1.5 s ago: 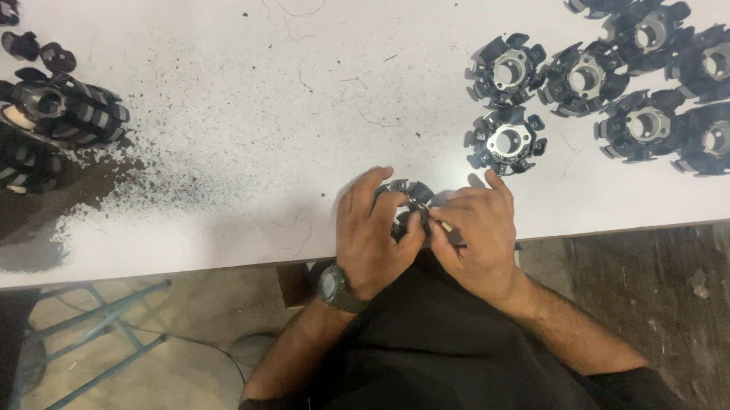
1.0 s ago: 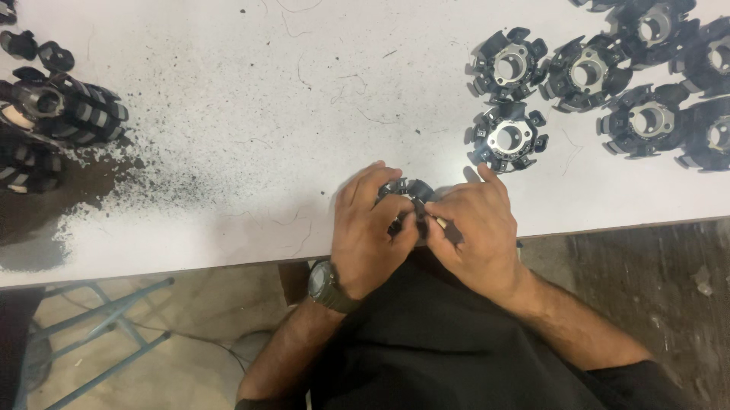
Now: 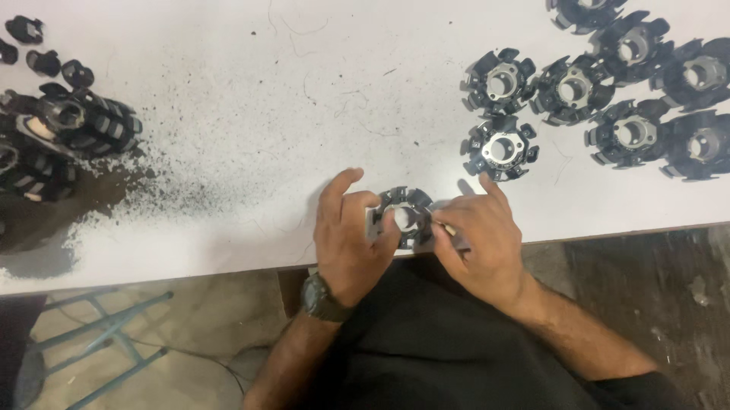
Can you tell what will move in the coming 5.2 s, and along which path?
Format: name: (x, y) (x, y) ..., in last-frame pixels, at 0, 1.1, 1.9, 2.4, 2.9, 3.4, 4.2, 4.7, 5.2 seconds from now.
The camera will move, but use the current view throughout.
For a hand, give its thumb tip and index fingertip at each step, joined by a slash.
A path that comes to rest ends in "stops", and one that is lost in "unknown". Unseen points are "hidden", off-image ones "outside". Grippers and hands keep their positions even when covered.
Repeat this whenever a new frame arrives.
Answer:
small scraper blade: (446, 227) (441, 208) (428, 225) (429, 216) (523, 113) (543, 108) (476, 222) (457, 231) (451, 230)
black stator with metal hub: (404, 218) (410, 214) (408, 214) (420, 207) (506, 127) (524, 118) (532, 122) stops
black stator with metal hub: (501, 149) (501, 149) (501, 149) (501, 149) (565, 82) (585, 76) stops
black stator with tan coil: (66, 116) (66, 116) (66, 116) (66, 116) (64, 95) (245, 152) (428, 214) (418, 215) (418, 215)
left hand: (393, 211)/(379, 200) (399, 215)/(403, 200) (393, 214)/(388, 210) (410, 215)/(408, 205) (113, 81)/(10, 72) (286, 170)/(198, 92) (430, 228)/(433, 210) (422, 222)/(414, 206) (418, 220)/(415, 209)
right hand: (438, 224)/(439, 214) (433, 209)/(437, 195) (419, 222)/(421, 213) (424, 213)/(424, 202) (515, 117)/(527, 116) (535, 109)/(549, 110) (470, 226)/(482, 214) (446, 228)/(453, 219) (441, 227)/(446, 216)

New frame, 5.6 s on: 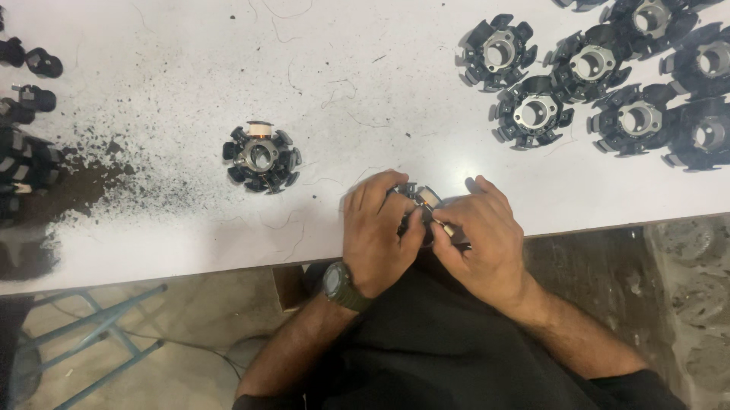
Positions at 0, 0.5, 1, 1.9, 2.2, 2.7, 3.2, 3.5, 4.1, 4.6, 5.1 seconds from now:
small scraper blade: (445, 228) (439, 231) (448, 220) (447, 212) (447, 214) (450, 226) (446, 231) (441, 231) (432, 231) (525, 179) (516, 186)
black stator with tan coil: (412, 212) (408, 215) (411, 221) (412, 220) (411, 221) (415, 223) (415, 220) (415, 220) (414, 220) (499, 176) (498, 164)
black stator with tan coil: (261, 157) (261, 157) (261, 157) (261, 157) (261, 157) (261, 157) (261, 157) (261, 157) (261, 157) (261, 157) (407, 208)
left hand: (417, 215)/(409, 209) (409, 216)/(405, 206) (409, 213)/(400, 204) (403, 213)/(403, 203) (405, 213)/(403, 206) (404, 209)/(404, 198) (401, 215)/(398, 207) (400, 213)/(397, 206) (397, 225)/(394, 217) (294, 181)/(222, 110) (425, 252)/(423, 184)
right hand: (436, 225)/(440, 214) (430, 228)/(431, 217) (439, 216)/(441, 208) (437, 213)/(443, 203) (436, 214)/(442, 204) (439, 221)/(442, 215) (432, 228)/(437, 221) (430, 227)/(434, 220) (426, 225)/(424, 219) (513, 177)/(522, 168) (510, 193)/(525, 185)

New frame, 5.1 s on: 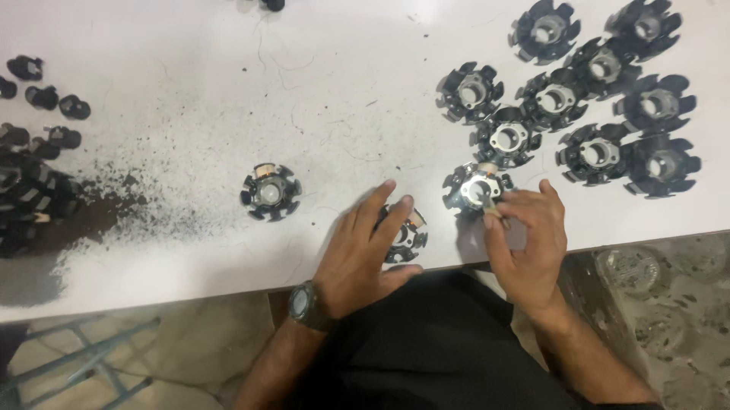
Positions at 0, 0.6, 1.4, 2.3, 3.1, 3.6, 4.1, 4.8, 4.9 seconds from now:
small scraper blade: (492, 210) (428, 247) (430, 247) (446, 237) (436, 236) (433, 233) (433, 231) (435, 241) (434, 253)
black stator with tan coil: (398, 232) (396, 231) (400, 233) (402, 240) (400, 242) (401, 244) stops
left hand: (414, 272)/(409, 208) (397, 236)/(394, 225) (400, 234)/(396, 225) (391, 237)/(388, 218) (391, 235)/(392, 224) (395, 228)/(394, 224) (388, 240)/(391, 234) (394, 231)/(392, 224) (391, 234)/(389, 228)
right hand: (486, 216)/(499, 208) (418, 243)/(422, 234) (420, 242)/(421, 234) (436, 237)/(439, 228) (428, 239)/(431, 226) (423, 234)/(426, 223) (424, 234)/(427, 222) (423, 241)/(428, 231) (422, 252)/(427, 243)

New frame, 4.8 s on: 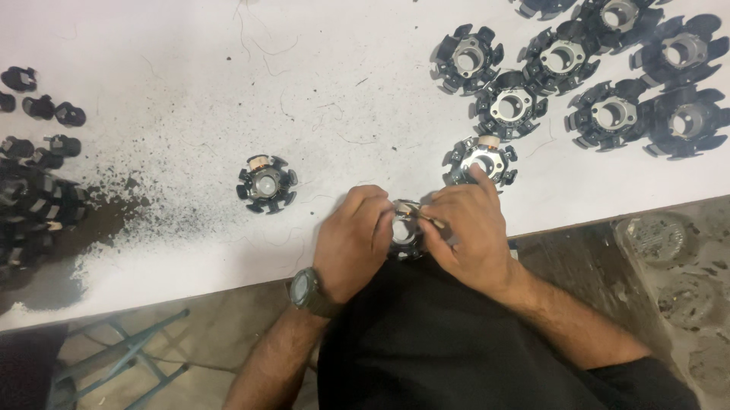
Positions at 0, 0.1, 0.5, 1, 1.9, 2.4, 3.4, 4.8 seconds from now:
small scraper blade: (433, 221) (433, 234) (425, 233) (416, 235) (531, 92) (439, 226) (415, 225) (420, 225)
black stator with tan coil: (480, 166) (480, 166) (480, 166) (480, 166) (583, 78) (580, 87) stops
black stator with tan coil: (401, 230) (402, 230) (400, 229) (397, 229) (506, 105) stops
black stator with tan coil: (266, 184) (266, 184) (266, 184) (266, 184) (354, 199) (391, 213) stops
left hand: (390, 213)/(387, 206) (387, 216)/(384, 210) (385, 220)/(381, 213) (382, 225)/(374, 218) (370, 225)/(334, 145) (397, 217)/(386, 206) (385, 219)/(380, 208) (391, 213)/(385, 207)
right hand: (422, 221)/(425, 211) (421, 233)/(425, 223) (416, 233)/(415, 224) (408, 232)/(409, 224) (524, 98)/(538, 99) (431, 228)/(437, 218) (409, 225)/(405, 211) (413, 224)/(412, 212)

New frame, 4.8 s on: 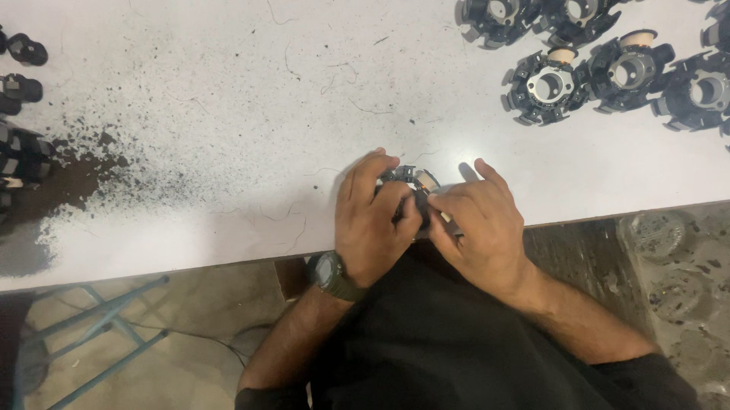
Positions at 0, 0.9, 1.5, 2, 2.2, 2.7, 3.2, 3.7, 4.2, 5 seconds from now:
small scraper blade: (443, 214) (437, 213) (449, 199) (451, 195) (453, 196) (451, 216) (446, 217) (440, 222) (446, 209) (536, 133)
black stator with tan coil: (408, 197) (409, 198) (409, 201) (408, 200) (408, 201) (414, 206) (415, 208) (415, 208) (426, 201) (511, 140)
black stator with tan coil: hidden hidden hidden hidden hidden hidden hidden (44, 77) (44, 77) (220, 152)
left hand: (409, 198)/(405, 192) (412, 198)/(404, 181) (406, 186)/(405, 170) (410, 188)/(406, 175) (400, 190)/(397, 183) (404, 187)/(402, 184) (404, 200)/(399, 192) (401, 201)/(396, 194) (399, 203)/(392, 196) (267, 189)/(171, 85)
right hand: (433, 212)/(436, 199) (434, 213)/(430, 202) (442, 196)/(444, 189) (441, 197)/(445, 188) (441, 196)/(445, 187) (435, 213)/(441, 203) (434, 215)/(438, 205) (427, 212)/(430, 204) (439, 204)/(437, 195) (525, 136)/(539, 133)

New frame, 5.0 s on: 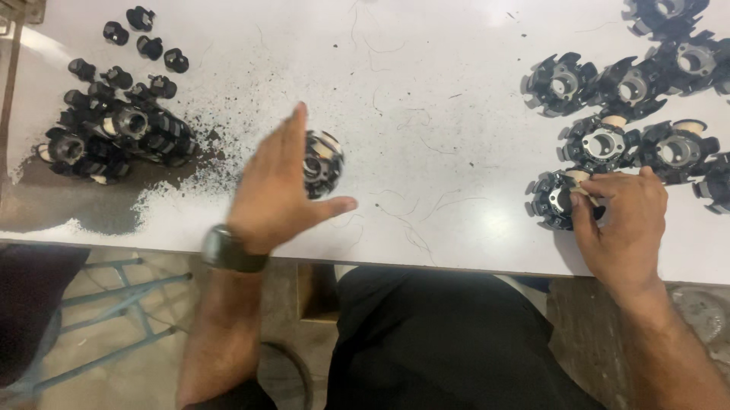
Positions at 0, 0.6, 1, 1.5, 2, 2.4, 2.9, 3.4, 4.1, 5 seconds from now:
small scraper blade: (587, 196) (647, 209) (532, 250) (511, 246) (509, 240) (513, 238) (510, 244) stops
black stator with tan coil: (561, 199) (605, 183) stops
black stator with tan coil: (315, 164) (488, 233) (490, 231) (476, 228) (479, 224) (481, 224) (477, 224) stops
left hand: (341, 202)/(294, 106) (515, 260)/(512, 171) (493, 237)/(497, 221) (475, 234)/(468, 223) (479, 230)/(477, 219) (482, 223)/(474, 220) (474, 224)/(473, 217) (481, 231)/(475, 217) (484, 227)/(479, 221) (475, 229)/(469, 221)
right hand: (576, 197)/(591, 196) (635, 212)/(656, 208) (524, 251)/(539, 241) (501, 244)/(512, 233) (496, 237)/(505, 222) (501, 237)/(508, 222) (496, 239)/(506, 226) stops

